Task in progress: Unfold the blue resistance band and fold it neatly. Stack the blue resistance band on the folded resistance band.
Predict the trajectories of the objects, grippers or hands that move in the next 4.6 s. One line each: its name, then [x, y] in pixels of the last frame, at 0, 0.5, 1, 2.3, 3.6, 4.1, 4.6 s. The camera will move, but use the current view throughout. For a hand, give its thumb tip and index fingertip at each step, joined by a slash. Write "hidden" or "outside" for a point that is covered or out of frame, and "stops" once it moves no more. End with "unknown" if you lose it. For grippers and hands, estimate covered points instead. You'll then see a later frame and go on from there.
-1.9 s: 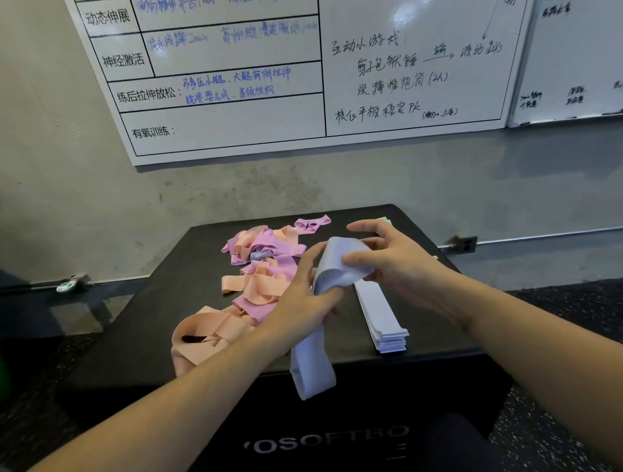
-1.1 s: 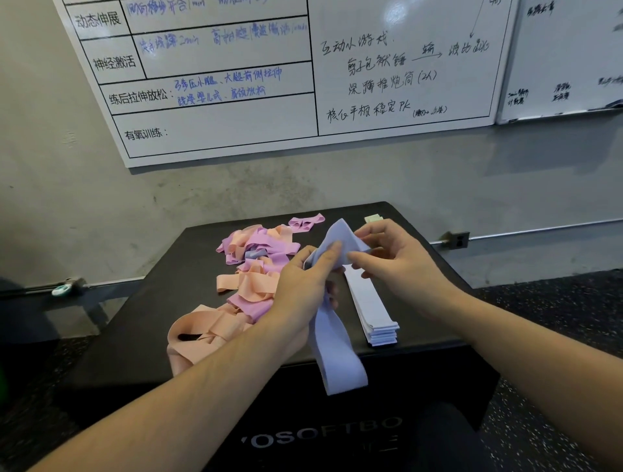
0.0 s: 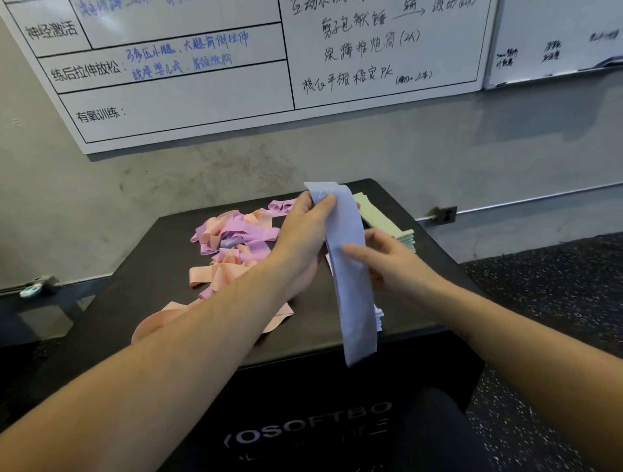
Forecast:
blue resistance band: [350, 272] [342, 242] [345, 252] [361, 294] stops
blue resistance band: [232, 241] [232, 241] [232, 241] [232, 241] [233, 235] [255, 230] [272, 258]
left hand: [331, 199]/[339, 198] [311, 202]/[314, 197] [321, 217]/[324, 211] [255, 262]/[253, 253] [239, 271]/[241, 270] [241, 272]/[239, 269] [243, 270]/[240, 255]
right hand: [342, 246]/[345, 244] [377, 285]/[374, 276] [373, 290]/[371, 289] [301, 259]/[291, 255] [246, 232]/[243, 235] [272, 222]/[265, 215] [266, 266]/[278, 266]

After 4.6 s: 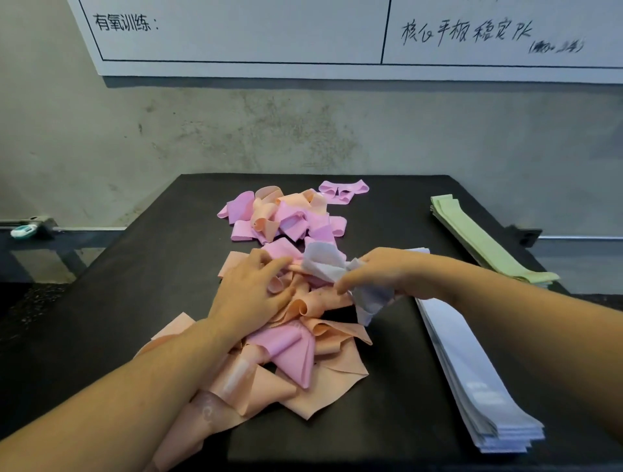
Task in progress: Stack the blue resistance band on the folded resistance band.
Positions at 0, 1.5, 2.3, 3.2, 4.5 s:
blue resistance band: [346, 277] [592, 424] outside hidden [486, 300]
left hand: [295, 284]/[291, 258] [536, 279]/[536, 307] outside/[610, 376] unknown
right hand: [335, 289]/[348, 288] outside/[554, 343] outside outside [570, 401]/[559, 361]

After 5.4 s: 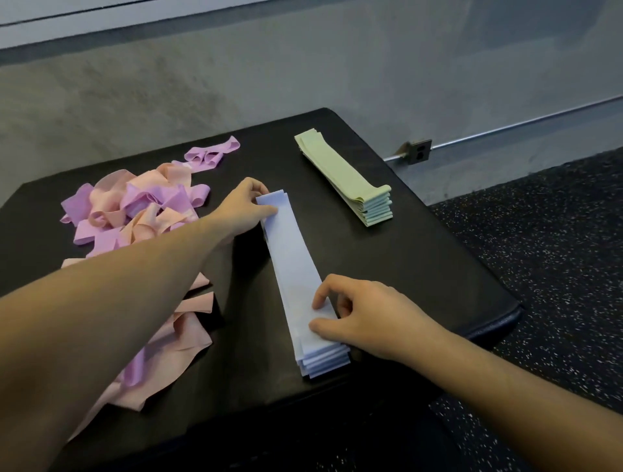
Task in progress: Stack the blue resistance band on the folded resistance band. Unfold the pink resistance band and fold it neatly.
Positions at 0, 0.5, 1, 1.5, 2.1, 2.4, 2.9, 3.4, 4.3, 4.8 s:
stack of folded blue bands: [298, 284] [298, 283] [234, 287] [207, 356] [221, 364] [231, 332] [262, 231] [291, 185] [280, 184] [253, 195]
left hand: [277, 206]/[268, 195] [275, 212]/[275, 204] [177, 227]/[181, 203] [129, 363]/[112, 313] [152, 362]/[158, 329] [136, 296]/[116, 258] [204, 156]/[207, 131] [258, 136]/[271, 124] [237, 165]/[243, 158] [150, 318]/[164, 273]
right hand: [310, 319]/[318, 307] [310, 324]/[325, 300] [309, 335]/[314, 297] [353, 305]/[330, 287] [352, 309]/[313, 267] [367, 308]/[345, 283] [329, 282]/[311, 259] [313, 216]/[312, 202] [306, 217]/[315, 196] [213, 286]/[203, 256]

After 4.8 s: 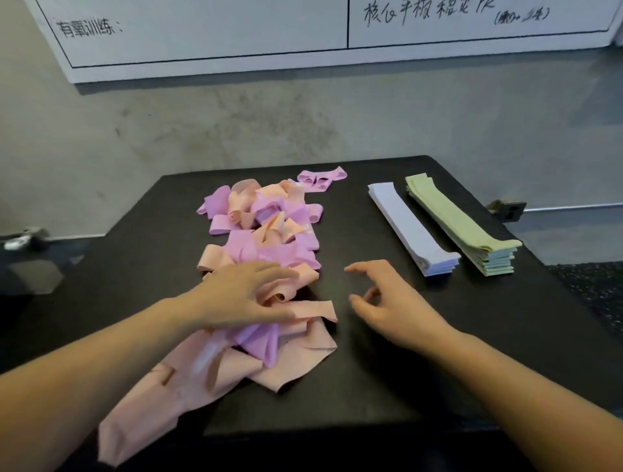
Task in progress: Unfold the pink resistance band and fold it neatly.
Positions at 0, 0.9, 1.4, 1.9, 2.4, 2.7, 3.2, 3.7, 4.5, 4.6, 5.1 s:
peach-pink resistance band: [300, 352] [340, 298] [359, 297] [382, 379] outside outside hidden hidden hidden outside [399, 348]
left hand: [295, 312]/[299, 275] [281, 321]/[283, 296] [374, 317]/[356, 248] [398, 331]/[392, 341] [480, 409]/[445, 427] outside unknown
right hand: [348, 298]/[344, 269] [378, 249]/[365, 246] [384, 267]/[361, 261] [428, 320]/[422, 291] outside outside unknown

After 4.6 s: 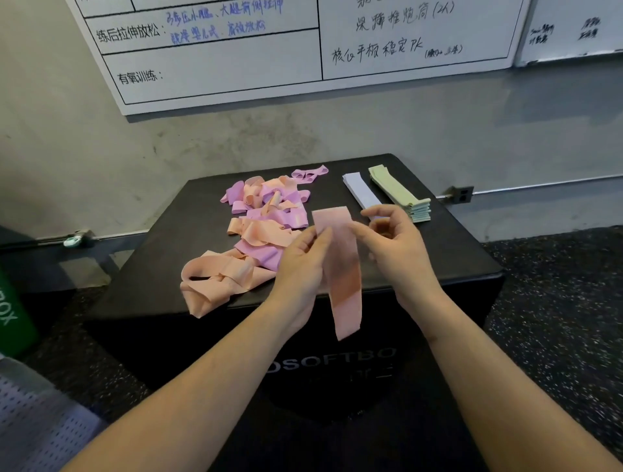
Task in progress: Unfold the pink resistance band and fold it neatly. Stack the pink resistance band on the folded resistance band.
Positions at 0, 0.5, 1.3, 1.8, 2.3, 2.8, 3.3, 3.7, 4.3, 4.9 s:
peach-pink resistance band: [341, 272] [340, 219] [357, 214] [358, 211] [336, 248] stops
peach-pink resistance band: [267, 233] [267, 233] [267, 233] [267, 233] [267, 233] [265, 214] [255, 206] [264, 197] [243, 197] [243, 202]
left hand: [330, 227]/[339, 227] [306, 186]/[315, 184] [327, 201]/[324, 198] [322, 202]/[323, 196] [288, 243]/[283, 232] [279, 258]/[272, 245] [279, 258]/[266, 225] [279, 255]/[275, 229] [314, 211]/[305, 191] [293, 194]/[305, 193]
right hand: [349, 224]/[360, 215] [352, 267]/[358, 243] [352, 272]/[346, 272] [353, 268]/[345, 264] [348, 253]/[339, 244] [282, 251]/[275, 227] [301, 226]/[301, 225] [315, 220]/[316, 218] [312, 214]/[305, 187] [344, 194]/[333, 193]

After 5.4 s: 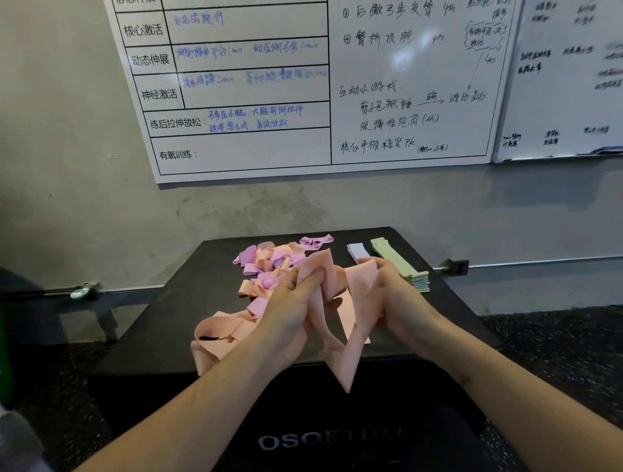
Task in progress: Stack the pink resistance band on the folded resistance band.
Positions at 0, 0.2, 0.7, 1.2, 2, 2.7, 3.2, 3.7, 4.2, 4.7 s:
peach-pink resistance band: [341, 313] [341, 312] [343, 312] [357, 339] [352, 337] [354, 330] [355, 317] [359, 327] [342, 301] [345, 318]
left hand: [319, 271]/[326, 266] [326, 266]/[327, 266] [333, 281]/[327, 274] [359, 286]/[358, 279] [333, 274]/[335, 287] [333, 275]/[329, 292] [329, 280]/[340, 285] [353, 297]/[363, 304] [321, 274]/[328, 272] [307, 287]/[308, 279]
right hand: [364, 271]/[351, 258] [344, 286]/[352, 264] [373, 276]/[362, 285] [362, 288]/[351, 308] [360, 302]/[354, 309] [360, 294]/[355, 293] [347, 277]/[337, 277] [345, 279]/[343, 279] [383, 330]/[377, 324] [394, 314]/[385, 316]

